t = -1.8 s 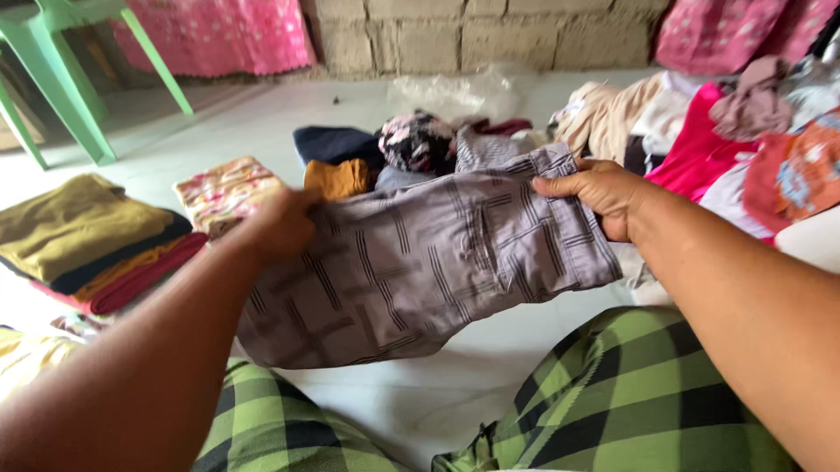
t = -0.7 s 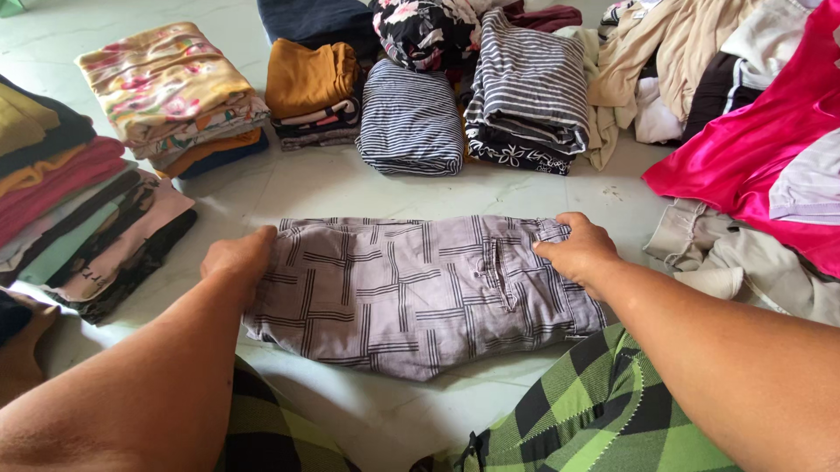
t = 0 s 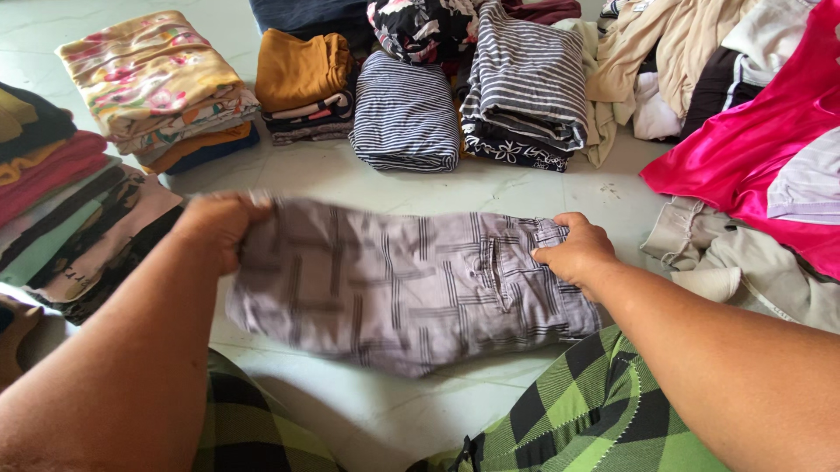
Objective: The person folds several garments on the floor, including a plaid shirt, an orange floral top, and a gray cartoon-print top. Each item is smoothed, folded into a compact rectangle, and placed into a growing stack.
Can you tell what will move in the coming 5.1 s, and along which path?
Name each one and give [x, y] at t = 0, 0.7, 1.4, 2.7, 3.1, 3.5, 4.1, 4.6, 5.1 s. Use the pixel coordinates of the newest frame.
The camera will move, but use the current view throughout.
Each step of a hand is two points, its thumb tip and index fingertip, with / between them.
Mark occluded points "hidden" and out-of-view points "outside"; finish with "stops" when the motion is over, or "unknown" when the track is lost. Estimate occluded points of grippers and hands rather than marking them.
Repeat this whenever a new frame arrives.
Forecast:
gray-lilac plaid shorts: [413, 286] [415, 279] [411, 289] [399, 266] [401, 265] [400, 264] [408, 269] stops
left hand: [270, 200]/[265, 207] [300, 217]/[283, 197] [286, 224]/[291, 211] [324, 311]/[312, 275] [261, 290]/[237, 296] [259, 289]/[228, 295] [359, 276]/[355, 226] [358, 304]/[359, 250] [318, 268]/[319, 230]
right hand: [534, 255]/[560, 221] [532, 248]/[544, 216] [532, 261]/[544, 239] [520, 326]/[496, 285] [530, 280]/[557, 262] [524, 281]/[532, 293] [503, 256]/[533, 200] [459, 324]/[460, 275] [441, 326]/[442, 268]

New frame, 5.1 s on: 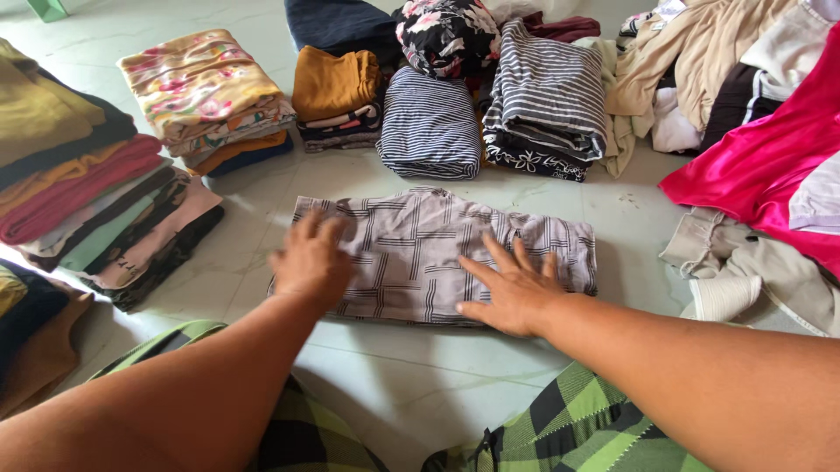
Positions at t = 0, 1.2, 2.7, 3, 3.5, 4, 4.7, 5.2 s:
gray-lilac plaid shorts: [433, 260] [463, 303] [430, 274] [433, 269] [469, 272] [414, 279] [409, 265] [410, 267]
left hand: [343, 260]/[344, 223] [447, 260]/[455, 254] [384, 323]/[391, 272] [415, 306]/[418, 251] [503, 261]/[499, 264] [386, 263]/[379, 242] [344, 220]/[322, 206] [348, 182]/[337, 210]
right hand: [459, 315]/[460, 261] [435, 205]/[409, 244] [555, 283]/[558, 290] [554, 273]/[550, 285] [575, 190]/[567, 185] [458, 278]/[468, 247] [428, 292]/[440, 243] [417, 285]/[422, 225]

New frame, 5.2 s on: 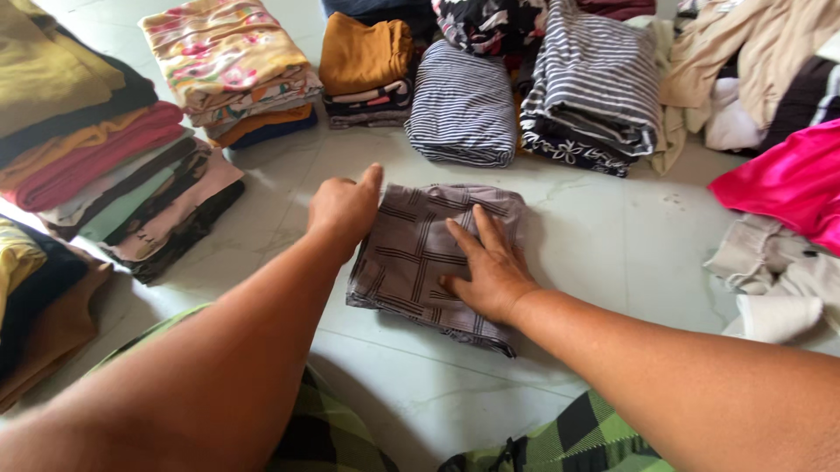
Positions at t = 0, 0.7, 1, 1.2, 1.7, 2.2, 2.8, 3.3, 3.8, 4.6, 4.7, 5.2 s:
gray-lilac plaid shorts: [436, 265] [448, 262] [442, 262] [439, 263] [447, 261] [435, 266] [441, 267] [418, 291] [420, 289] [460, 258] [497, 226] [549, 193]
left hand: [376, 171]/[362, 199] [418, 225]/[399, 236] [404, 194]/[400, 205] [382, 187]/[374, 189] [461, 256]/[453, 217] [410, 245]/[404, 210] [415, 275]/[408, 236] [333, 270]/[315, 248] [380, 293]/[373, 313] [403, 210]/[435, 209] [424, 185]/[462, 187] [465, 179]/[490, 182]
right hand: [441, 285]/[451, 221] [439, 291]/[450, 232] [440, 292]/[449, 233] [440, 292]/[446, 232] [445, 266]/[450, 209] [471, 249]/[488, 204] [422, 332]/[431, 276] [479, 280]/[490, 275] [476, 309]/[476, 313] [547, 229]/[497, 245] [567, 210]/[530, 210] [603, 186]/[560, 177]

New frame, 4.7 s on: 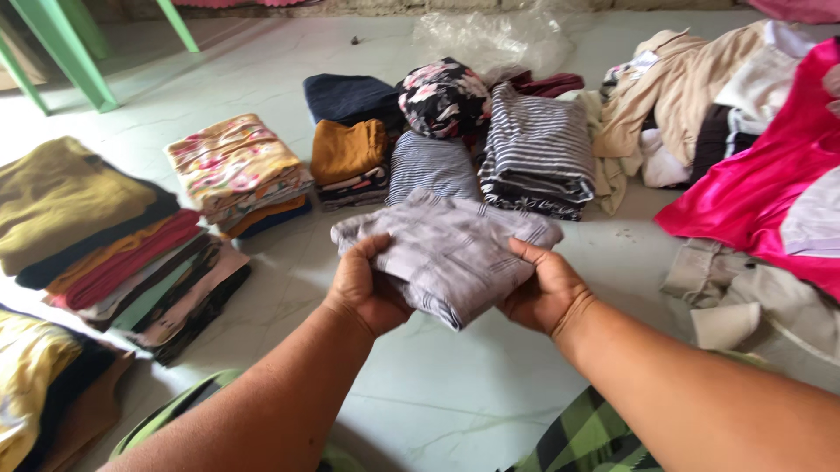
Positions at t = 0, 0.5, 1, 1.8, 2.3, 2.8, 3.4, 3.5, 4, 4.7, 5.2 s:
gray-lilac plaid shorts: [446, 252] [480, 225] [441, 241] [422, 166] [416, 161] [411, 178] stops
left hand: [392, 232]/[425, 231] [426, 224]/[448, 223] [379, 231]/[401, 234] [370, 189]/[377, 201] [379, 189]/[363, 192] [426, 220]/[425, 211] [530, 267]/[534, 272] [547, 266]/[549, 271] [657, 253]/[656, 259] [681, 259]/[687, 263] [710, 271]/[715, 280]
right hand: [510, 235]/[485, 241] [531, 213]/[502, 212] [510, 233]/[490, 241] [464, 204]/[490, 194] [457, 196]/[482, 179] [474, 236]/[475, 231] [623, 257]/[620, 258] [665, 259]/[661, 261] outside/[825, 263] outside outside

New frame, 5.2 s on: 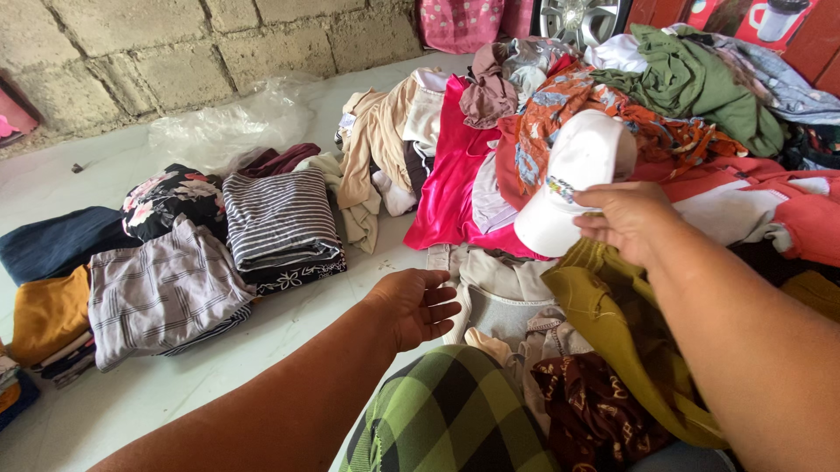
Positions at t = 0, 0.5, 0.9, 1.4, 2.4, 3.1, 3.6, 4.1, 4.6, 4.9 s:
white baseball cap: [577, 177] [738, 95] [706, 175] [706, 175] [706, 175] hidden hidden hidden hidden hidden
orange floral top: [558, 115] [558, 115] [558, 115] [581, 120] [485, 252] [158, 412] outside outside outside outside
left hand: [442, 274]/[451, 278] [441, 282]/[448, 286] [426, 280]/[436, 280] [439, 248]/[447, 252] [279, 268]/[284, 263] outside [49, 345]/[47, 319] [192, 449]/[200, 445] [44, 370]/[78, 379] outside/[22, 364]
right hand: [579, 197]/[581, 195] [757, 93]/[788, 84] [571, 182]/[578, 166] [528, 182]/[537, 167] [296, 292]/[295, 288] [76, 396]/[47, 414] outside/[86, 426] [185, 321]/[163, 354] [190, 371]/[230, 326] [198, 447]/[212, 428]

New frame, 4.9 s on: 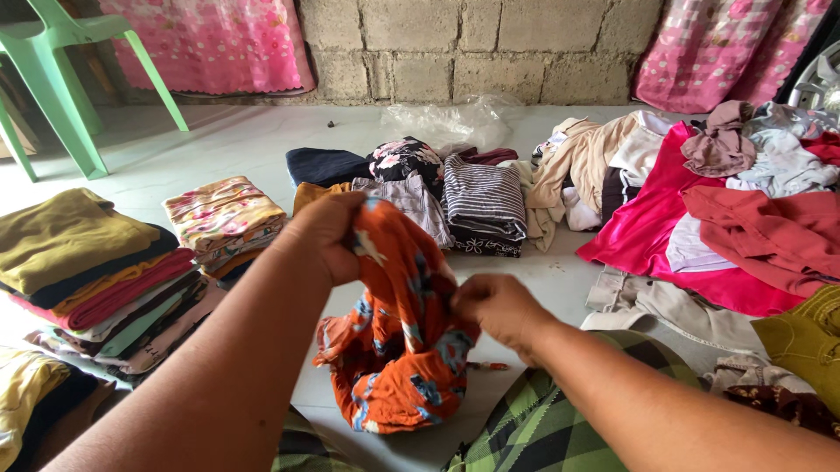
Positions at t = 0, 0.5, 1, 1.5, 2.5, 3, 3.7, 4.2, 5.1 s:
orange floral top: [398, 328] [416, 333] [433, 329] [413, 347] [453, 332] [430, 339] [442, 330] [436, 340] [454, 323]
left hand: [368, 193]/[390, 207] [356, 219]/[358, 226] [388, 242]/[408, 265] [378, 217]/[406, 232] [452, 293]/[457, 302] [425, 195]/[435, 201] [396, 197]/[402, 200] [417, 222]/[432, 237] [366, 344]/[366, 357]
right hand: [446, 304]/[445, 300] [489, 262]/[463, 274] [514, 230]/[486, 239] [459, 278]/[470, 250] [498, 204]/[476, 210] [454, 259]/[463, 247] [513, 236]/[525, 228] [489, 254]/[486, 245] [524, 246]/[505, 221]

